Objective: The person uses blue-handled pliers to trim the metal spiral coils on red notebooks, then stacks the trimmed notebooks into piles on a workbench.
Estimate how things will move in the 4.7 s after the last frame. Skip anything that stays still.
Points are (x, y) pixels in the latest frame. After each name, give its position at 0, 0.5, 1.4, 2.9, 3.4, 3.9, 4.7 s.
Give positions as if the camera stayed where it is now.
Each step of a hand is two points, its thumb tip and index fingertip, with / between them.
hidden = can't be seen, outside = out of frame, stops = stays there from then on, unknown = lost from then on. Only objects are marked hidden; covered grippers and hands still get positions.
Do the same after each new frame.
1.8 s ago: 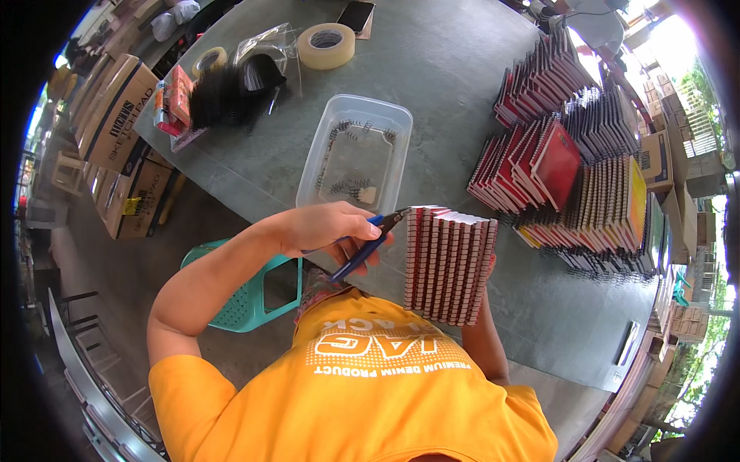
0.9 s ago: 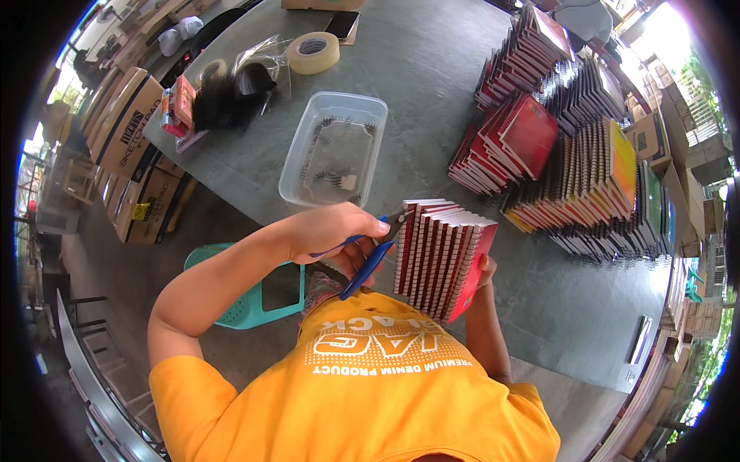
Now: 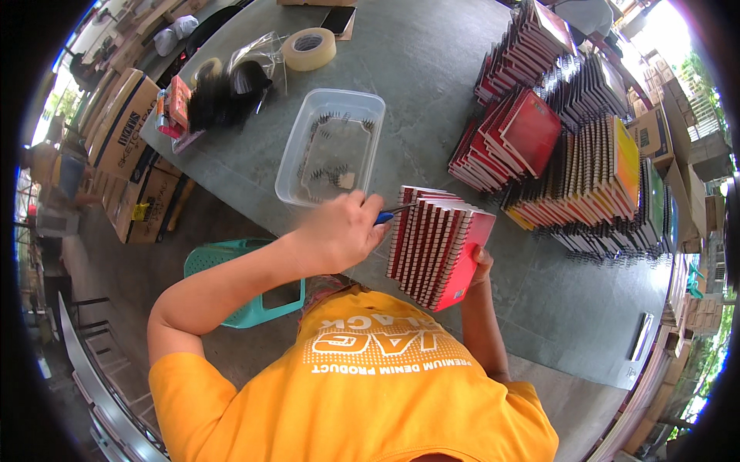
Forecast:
blue-handled pliers: (390, 214) (396, 216) (397, 244) (393, 236) (383, 251) stops
bunch of red spiral notebooks: (438, 247) (434, 247) (435, 249) (441, 257) (459, 268) (443, 254) (450, 58)
left hand: (383, 232)/(372, 218) (391, 236)/(378, 222) (403, 227)/(395, 262) (396, 257)/(395, 234) (422, 301)/(454, 221) (429, 279)/(434, 201) (449, 45)/(452, 56)
right hand: (480, 254)/(446, 228) (476, 255)/(442, 229) (475, 254)/(432, 229) (475, 266)/(444, 241) (437, 313)/(484, 258) (440, 280)/(449, 242) (492, 186)/(507, 139)

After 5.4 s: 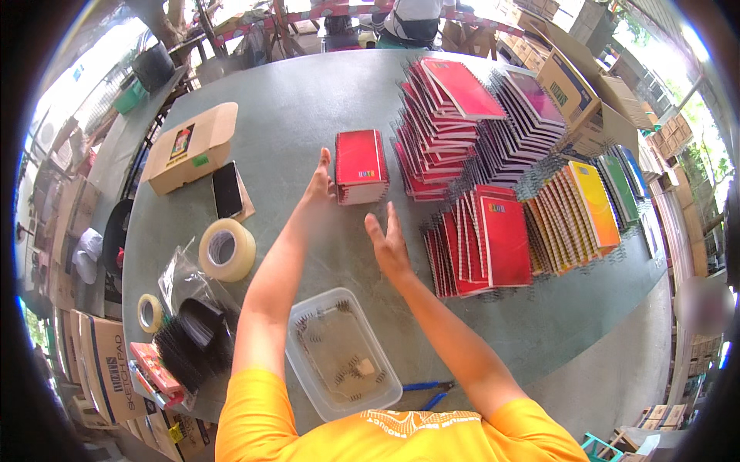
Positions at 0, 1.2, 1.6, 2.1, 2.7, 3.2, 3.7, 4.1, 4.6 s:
bunch of red spiral notebooks: (495, 239) (495, 239) (493, 233) (491, 250) (513, 391) (525, 387) (526, 383) (534, 388) (530, 391)
left hand: (320, 152)/(322, 162) (441, 214)/(423, 201) (481, 222)/(467, 215) (486, 246)/(463, 225) (517, 371)/(507, 348) (557, 343)/(547, 366) (550, 333)/(542, 361) (560, 339)/(546, 364) (553, 341)/(540, 365)
right hand: (369, 217)/(389, 204) (515, 278)/(510, 251) (506, 215)/(484, 216) (526, 228)/(486, 227) (534, 397)/(513, 381) (494, 401)/(546, 390) (496, 395)/(549, 401) (503, 397)/(552, 400) (505, 413)/(563, 404)

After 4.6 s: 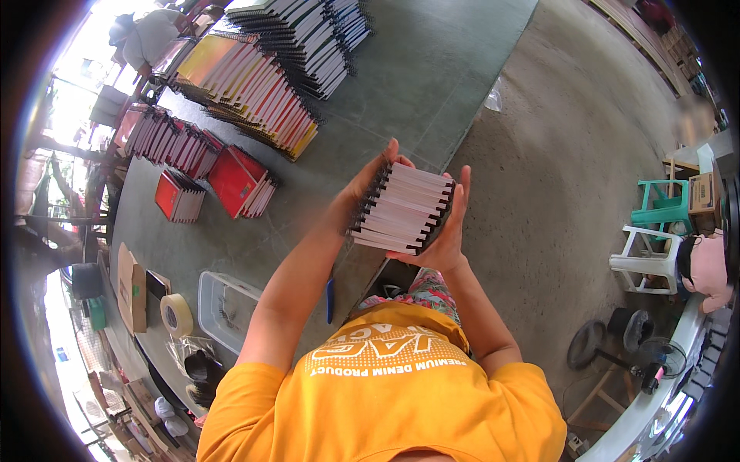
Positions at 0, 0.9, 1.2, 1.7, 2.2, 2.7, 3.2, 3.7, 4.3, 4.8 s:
blue-handled pliers: (330, 298) (330, 298) (330, 298) (330, 298) (337, 304) (233, 323) (221, 305) (228, 307) (239, 302) (230, 301)
bunch of red spiral notebooks: (402, 208) (382, 201) (341, 225) (315, 247) hidden hidden hidden (299, 240) (290, 249) (289, 252)
left hand: (388, 140)/(409, 170) (377, 187)/(354, 146) (325, 213)/(294, 198) (287, 245)/(279, 234) (343, 325)/(334, 305) (247, 328)/(242, 329) (235, 320)/(215, 304) (240, 323)/(221, 304) (248, 322)/(235, 309) (243, 319)/(223, 300)
right hand: (389, 255)/(453, 188) (412, 180)/(390, 165) (372, 199)/(348, 202) (359, 193)/(320, 214) unknown

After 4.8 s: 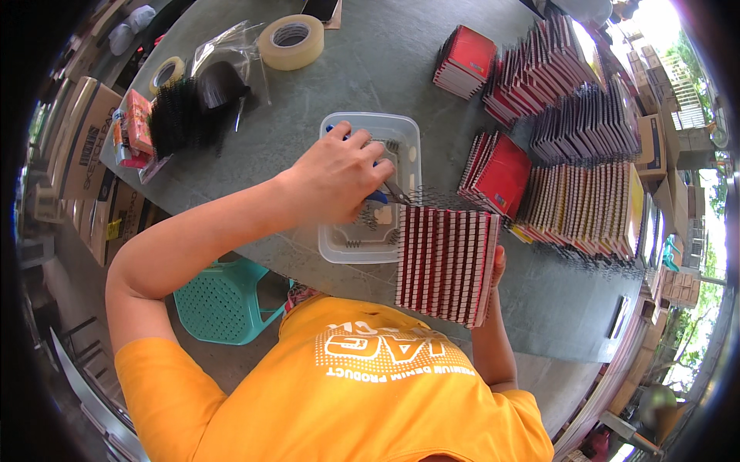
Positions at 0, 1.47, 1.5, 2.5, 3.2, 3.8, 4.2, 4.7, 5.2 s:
blue-handled pliers: (384, 193) (392, 202) (392, 202) (394, 202) (397, 211) (397, 202) (394, 214) (402, 209) (406, 211)
left hand: (350, 199)/(376, 170) (359, 200)/(382, 179) (360, 201)/(383, 181) (356, 202)/(380, 178) (354, 216)/(373, 193) (356, 209)/(388, 179) (357, 216)/(374, 195) (362, 212)/(380, 190) (370, 210)/(393, 187)
right hand: (500, 249)/(462, 233) (497, 250)/(459, 236) (497, 250)/(459, 236) (494, 248)/(450, 238) (488, 251)/(447, 240) stops

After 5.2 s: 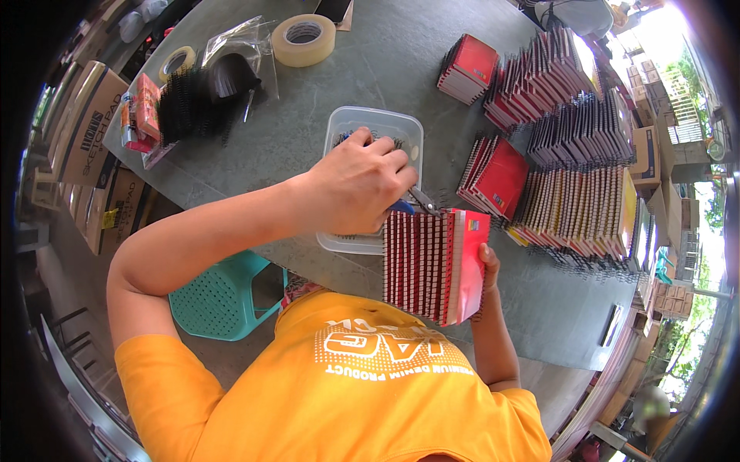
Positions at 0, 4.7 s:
blue-handled pliers: (412, 201) (430, 231)
left hand: (374, 202)/(398, 180) (426, 248)/(398, 237)
right hand: (483, 248)/(444, 235) (500, 272)/(467, 238)

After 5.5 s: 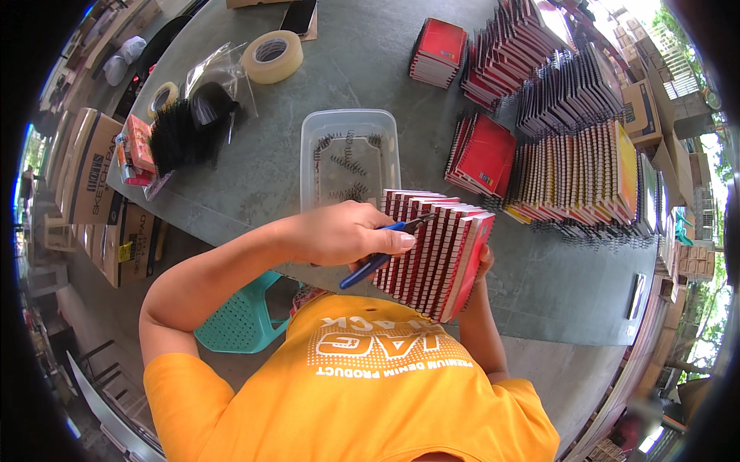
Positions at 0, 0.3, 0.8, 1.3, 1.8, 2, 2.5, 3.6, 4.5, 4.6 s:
blue-handled pliers: (391, 240) (403, 221) (410, 222) (438, 302) (495, 268) (476, 276) (503, 293) (503, 293) (503, 293) (498, 290)
bunch of red spiral notebooks: (435, 254) (432, 253) (430, 255) (443, 276) (469, 330) (476, 363) (423, 367) (495, 298) hidden hidden
left hand: (409, 237)/(385, 256) (405, 237)/(383, 227) (415, 237)/(385, 222) (441, 263)/(416, 278) (467, 267)/(461, 239) (450, 273)/(459, 244) (452, 379)/(455, 358) (530, 246)/(518, 276) (422, 260)/(454, 239) (420, 258)/(452, 242)
right hand: (488, 250)/(443, 223) (485, 249)/(440, 225) (480, 249)/(437, 226) (491, 272)/(445, 248) (508, 350)/(492, 319) (506, 381)/(491, 351) (427, 369)/(418, 340) (451, 316)/(518, 318) unknown

